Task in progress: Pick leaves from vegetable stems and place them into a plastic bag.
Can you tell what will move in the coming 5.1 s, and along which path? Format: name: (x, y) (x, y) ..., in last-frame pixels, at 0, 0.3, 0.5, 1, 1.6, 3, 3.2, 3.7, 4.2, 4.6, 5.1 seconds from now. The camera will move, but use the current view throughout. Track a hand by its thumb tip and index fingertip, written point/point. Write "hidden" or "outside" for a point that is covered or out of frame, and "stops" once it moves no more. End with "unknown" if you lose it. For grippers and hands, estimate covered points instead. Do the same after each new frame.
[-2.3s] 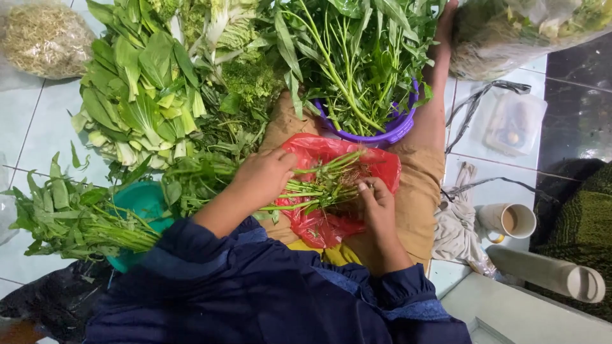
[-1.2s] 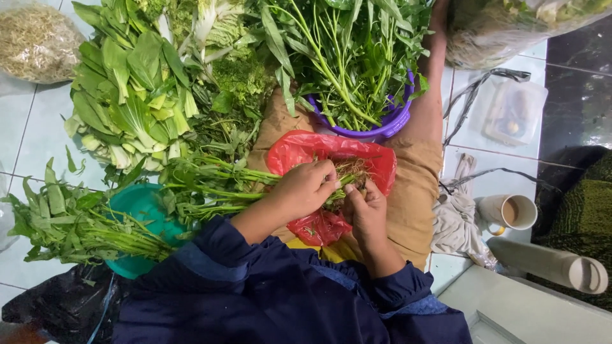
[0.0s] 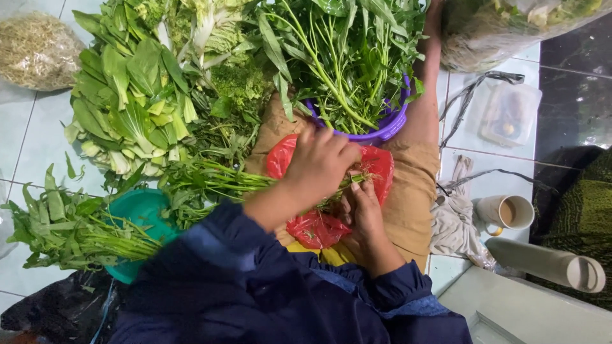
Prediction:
loose bunch of water spinach: (247, 186) (291, 194) (288, 199) (243, 191) (249, 193) (220, 219) (226, 210) (241, 187) (240, 190) (243, 196) (249, 186)
single water spinach stalk: hidden hidden hidden hidden hidden (237, 203) (232, 198) (380, 38) (351, 81) (359, 92) (359, 92)
left hand: (353, 154)/(354, 154) (343, 104)/(382, 78) (341, 178)/(335, 178) (326, 184)/(320, 187) (335, 208)/(329, 205) (315, 254)/(310, 253) (304, 219)/(300, 183) (301, 209)/(296, 183) (299, 207)/(294, 182) (300, 216)/(296, 207) (279, 205)/(281, 200)
right hand: (356, 182)/(355, 184) (355, 186)/(352, 183) (361, 181)/(356, 170) (341, 198)/(342, 171) (355, 181)/(351, 176) (293, 221)/(298, 223) (321, 228)/(317, 222) (380, 79)/(392, 77) (385, 112)/(394, 104) (354, 200)/(356, 188) (367, 200)/(369, 175)

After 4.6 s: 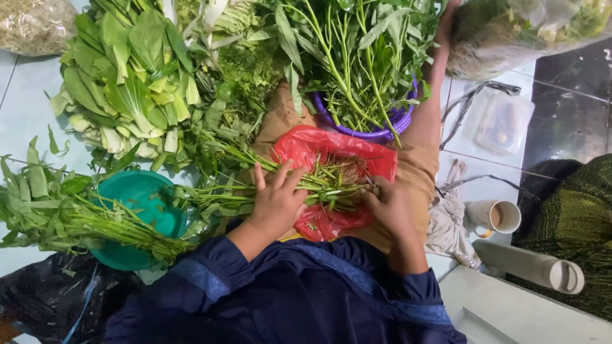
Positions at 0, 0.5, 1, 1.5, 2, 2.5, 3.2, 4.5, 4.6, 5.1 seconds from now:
loose bunch of water spinach: (247, 182) (260, 171) (242, 176) (257, 174) (243, 174) (246, 168) (251, 162) (267, 160) (276, 165) (330, 177)
few water spinach stalks: hidden hidden hidden hidden (277, 189) (276, 185) (264, 194) (476, 16) outside (377, 59)
left hand: (303, 206)/(300, 196) (289, 193)/(290, 188) (313, 198)/(316, 177) (336, 187)/(332, 185) (299, 163)/(300, 167) (301, 188)/(301, 181) (294, 192)/(309, 185) unknown
right hand: (358, 193)/(360, 182) (375, 194)/(380, 169) (353, 199)/(357, 188) (348, 194)/(344, 179) (370, 181)/(366, 174) (361, 193)/(355, 166) (345, 186)/(339, 164) (324, 173)/(324, 171) (324, 174)/(325, 172) (326, 189)/(328, 164)

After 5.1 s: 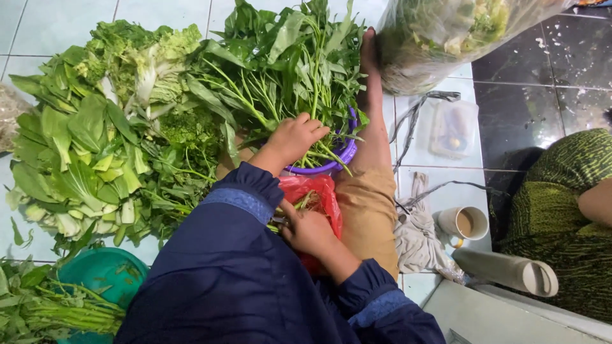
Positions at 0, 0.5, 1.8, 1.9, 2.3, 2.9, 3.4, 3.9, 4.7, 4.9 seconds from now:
loose bunch of water spinach: (277, 222) (272, 229) (265, 234) (205, 219) (196, 221) (192, 220) (178, 229) (179, 238) (183, 230) (190, 232)
few water spinach stalks: (311, 96) (306, 87) (296, 106) stops
left hand: (316, 131)/(323, 133) (330, 114)/(328, 120) (305, 173)/(317, 170) (317, 250)/(320, 250) (212, 275)/(221, 260) (260, 197)/(262, 196) (239, 224)/(238, 219) (224, 262)/(234, 255) (220, 269)/(211, 267) (205, 250)/(191, 270)
right hand: (283, 230)/(282, 204) (289, 229)/(283, 207) (289, 224)/(285, 196) (287, 222)/(290, 201) (298, 242)/(312, 227) (319, 236)/(323, 223) (305, 230)/(300, 208) (294, 246)/(292, 211) (295, 227)/(299, 208) (283, 239)/(282, 227)

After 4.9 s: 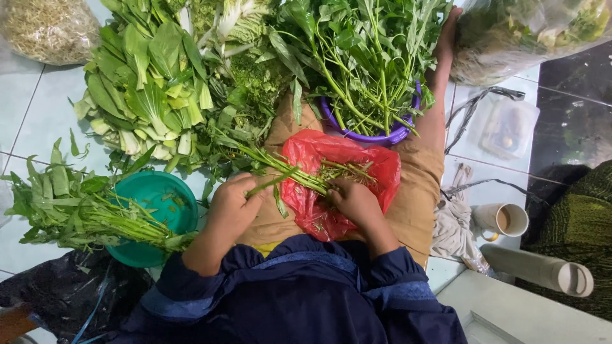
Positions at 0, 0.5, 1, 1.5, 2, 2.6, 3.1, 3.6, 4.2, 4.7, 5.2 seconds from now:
loose bunch of water spinach: (266, 162) (262, 178) (256, 188) (252, 202) (256, 202) (255, 195) (252, 207) (259, 187) (257, 191) (254, 209) (209, 193)
left hand: (274, 183)/(257, 199) (255, 182)/(269, 166) (262, 188)/(266, 186) (280, 209)/(287, 205) (295, 223)/(297, 215) (276, 191)/(277, 190) (283, 212)/(286, 203) (301, 181)/(301, 170) (294, 182)/(291, 178) (294, 194)/(297, 194) (232, 170)/(229, 170)
right hand: (330, 195)/(329, 185) (343, 202)/(344, 196) (366, 189)/(356, 164) (353, 179)/(347, 175) (354, 169)/(348, 172) (347, 177)/(341, 170) (361, 166)/(359, 167) (352, 177)/(347, 173) (334, 186)/(326, 181) (335, 180)/(333, 179) (352, 178)/(351, 177)

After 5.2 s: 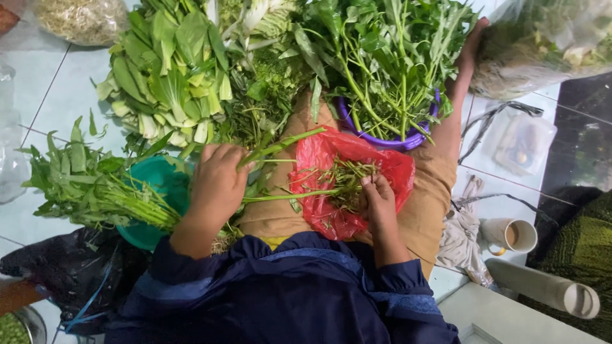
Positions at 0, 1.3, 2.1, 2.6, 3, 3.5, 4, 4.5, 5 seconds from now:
loose bunch of water spinach: (225, 182) (264, 202) (263, 201) (252, 201) (250, 202) (250, 223) (71, 188) (361, 8) (378, 73)
left hand: (251, 161)/(247, 161) (301, 200)/(290, 204) (306, 188)/(300, 194) (279, 199)/(270, 191) (280, 207)/(273, 190) (296, 223)/(289, 214) (94, 175)/(109, 185) (419, 17)/(446, 27) (389, 109)/(406, 102)
right hand: (365, 180)/(364, 179) (322, 192)/(322, 187) (318, 198)/(314, 185) (364, 186)/(369, 164) (339, 195)/(334, 176) (348, 188)/(343, 185) (362, 199)/(365, 172) (351, 204)/(348, 185) (355, 205)/(350, 185)

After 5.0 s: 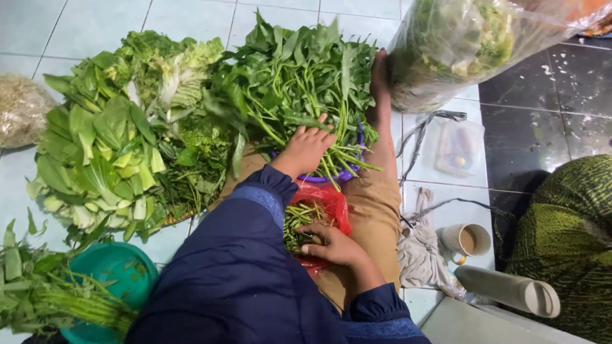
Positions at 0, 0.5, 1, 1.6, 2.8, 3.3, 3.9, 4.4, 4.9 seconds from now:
rooted bundle of water spinach: (53, 291) (53, 291) (53, 291) (48, 305) outside outside outside (42, 307) outside
left hand: (319, 149)/(334, 140) (293, 192)/(311, 183) (174, 334)/(183, 333) (75, 302)/(87, 303) (182, 271)/(185, 268) (168, 236)/(163, 242) (60, 314)/(60, 305) (60, 299)/(95, 301) (54, 284)/(66, 259)
right hand: (304, 251)/(297, 231) (334, 239)/(323, 220) (320, 240)/(312, 217) (302, 252)/(297, 229) (296, 263)/(291, 254) (274, 261)/(265, 245) (326, 161)/(334, 163) (244, 299)/(237, 291) (277, 281)/(270, 271)

